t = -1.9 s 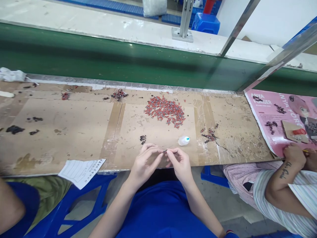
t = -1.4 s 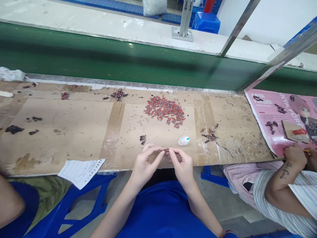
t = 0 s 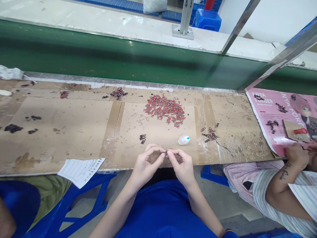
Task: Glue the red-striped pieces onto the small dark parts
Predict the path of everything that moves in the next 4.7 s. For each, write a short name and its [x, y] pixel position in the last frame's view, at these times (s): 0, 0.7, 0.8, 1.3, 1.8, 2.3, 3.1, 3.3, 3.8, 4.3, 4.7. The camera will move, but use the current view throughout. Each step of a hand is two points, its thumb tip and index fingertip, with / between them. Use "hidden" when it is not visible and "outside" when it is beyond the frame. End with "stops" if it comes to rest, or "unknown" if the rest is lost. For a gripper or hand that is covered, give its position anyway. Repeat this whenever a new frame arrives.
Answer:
small glue bottle with blue tip: [184, 140] [184, 140] [184, 140] [184, 140] [184, 140] [184, 140] [185, 138] [188, 140] [193, 142] [190, 144] [184, 144]
small dark part with red-striped piece: [166, 152] [166, 151] [166, 151] [163, 153] [141, 144] [110, 140] [59, 132] stops
left hand: [164, 154]/[165, 152] [164, 153]/[165, 151] [163, 153]/[165, 152] [162, 154]/[164, 154] [140, 144]/[144, 144] [51, 124]/[55, 127] [142, 133]/[146, 134] [141, 132]/[147, 135] [164, 147]/[165, 147] [161, 148]/[163, 148] [162, 148]/[163, 148]
right hand: [168, 152]/[164, 154] [168, 151]/[163, 152] [168, 152]/[163, 152] [166, 154]/[163, 155] [155, 149]/[153, 145] [205, 147]/[212, 143] [181, 142]/[185, 136] [183, 143]/[187, 136] [195, 142]/[190, 140] [188, 141]/[186, 143] [180, 142]/[181, 145]

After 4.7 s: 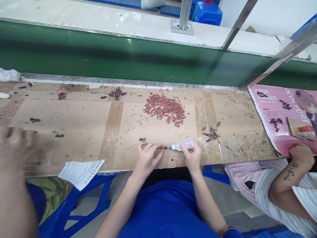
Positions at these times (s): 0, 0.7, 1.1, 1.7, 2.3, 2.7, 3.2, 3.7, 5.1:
small glue bottle with blue tip: [184, 145] [184, 145] [184, 145] [192, 143] [188, 141] stops
small dark part: [164, 147] [164, 147] [164, 148] [164, 147] [165, 148] [165, 148] [164, 147] [164, 147] [170, 153]
left hand: [162, 148]/[164, 148] [162, 149]/[163, 149] [162, 148]/[163, 149] [162, 148]/[164, 149] [158, 118]/[160, 120] [162, 120]/[163, 122] [170, 150]/[171, 151] [162, 148]/[165, 147] [170, 155]/[171, 153]
right hand: [180, 143]/[182, 146] [181, 142]/[181, 146] [180, 143]/[181, 146] [190, 141]/[190, 142] [180, 144]/[192, 135] [187, 150]/[196, 146] [170, 151]/[171, 149] [170, 147]/[168, 147] [172, 155]/[171, 151]

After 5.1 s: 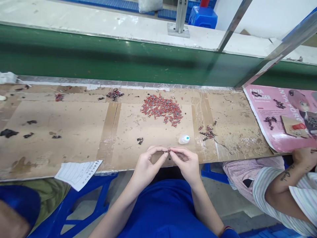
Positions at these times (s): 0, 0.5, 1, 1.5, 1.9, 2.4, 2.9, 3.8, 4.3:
small dark part: [167, 151] [168, 151] [177, 152] hidden hidden hidden hidden hidden hidden
red-striped piece: [169, 151] [170, 151] [179, 152] hidden hidden hidden hidden hidden hidden
left hand: [167, 154]/[168, 151] [167, 154]/[170, 151] [170, 156]/[171, 143] [139, 137]/[144, 138] [149, 140]/[154, 141] [160, 145]/[162, 146] [159, 144]/[161, 142] stops
right hand: [169, 153]/[168, 150] [169, 154]/[172, 148] [180, 153]/[183, 150] [185, 145]/[192, 135] [184, 142]/[189, 141] [182, 141]/[182, 144] [178, 140]/[178, 142] stops

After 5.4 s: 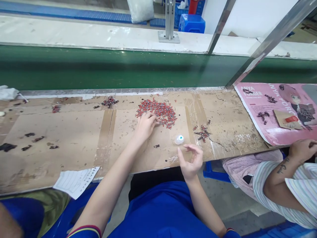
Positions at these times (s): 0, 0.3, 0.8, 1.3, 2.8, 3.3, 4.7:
small dark part: [157, 146] [157, 146] [158, 146] [159, 146] [160, 151] [159, 151] [197, 132]
red-striped piece: hidden hidden [159, 146] [161, 146] [162, 151] [161, 152] [199, 132]
left hand: [157, 122]/[158, 124] [156, 135]/[158, 137] [157, 147]/[160, 148] [156, 148]/[158, 147] [159, 153]/[160, 152] [160, 153]/[160, 153] [131, 146]/[140, 145]
right hand: [179, 148]/[186, 145] [166, 147]/[162, 142] [161, 149]/[159, 149] [162, 147]/[161, 148] [163, 151]/[162, 153] [161, 154]/[161, 150] [194, 141]/[197, 133]

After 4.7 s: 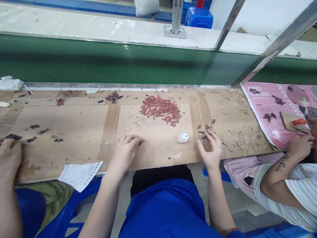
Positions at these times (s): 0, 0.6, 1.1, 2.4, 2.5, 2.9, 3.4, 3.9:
small glue bottle with blue tip: [183, 138] [187, 135] [181, 140] [178, 142] [178, 142] [178, 142] [180, 139] [183, 141]
small dark part: [140, 143] [146, 146] [159, 145] [160, 144] [160, 144] [160, 144] [160, 145] hidden
left hand: [135, 143]/[143, 143] [146, 144]/[147, 145] [160, 147]/[162, 144] [158, 145]/[160, 145] [158, 145]/[160, 145] [158, 146]/[160, 145] [161, 141]/[161, 139] [169, 124]/[170, 127]
right hand: [198, 141]/[202, 133] [183, 140]/[186, 137] [178, 139]/[180, 141] [174, 141]/[176, 143] [174, 141]/[176, 143] [174, 141]/[176, 143] [176, 142]/[185, 139] [174, 144]/[186, 135]

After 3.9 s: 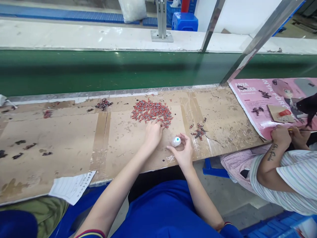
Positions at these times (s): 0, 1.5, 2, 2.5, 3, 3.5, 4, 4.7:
small dark part: hidden [155, 146] [154, 147] [153, 148] [151, 152] [162, 151] hidden hidden
red-striped piece: hidden [157, 145] [156, 147] [156, 148] [154, 152] [165, 153] hidden hidden
left hand: [162, 126]/[163, 128] [152, 147]/[154, 146] [152, 148]/[154, 148] [153, 150]/[155, 150] [153, 153]/[155, 152] [161, 155]/[162, 150] [43, 144]/[42, 140] [55, 138]/[54, 138]
right hand: [167, 145]/[179, 135] [159, 146]/[155, 145] [157, 148]/[153, 146] [158, 149]/[153, 148] [157, 152]/[152, 150] [170, 155]/[163, 153] unknown

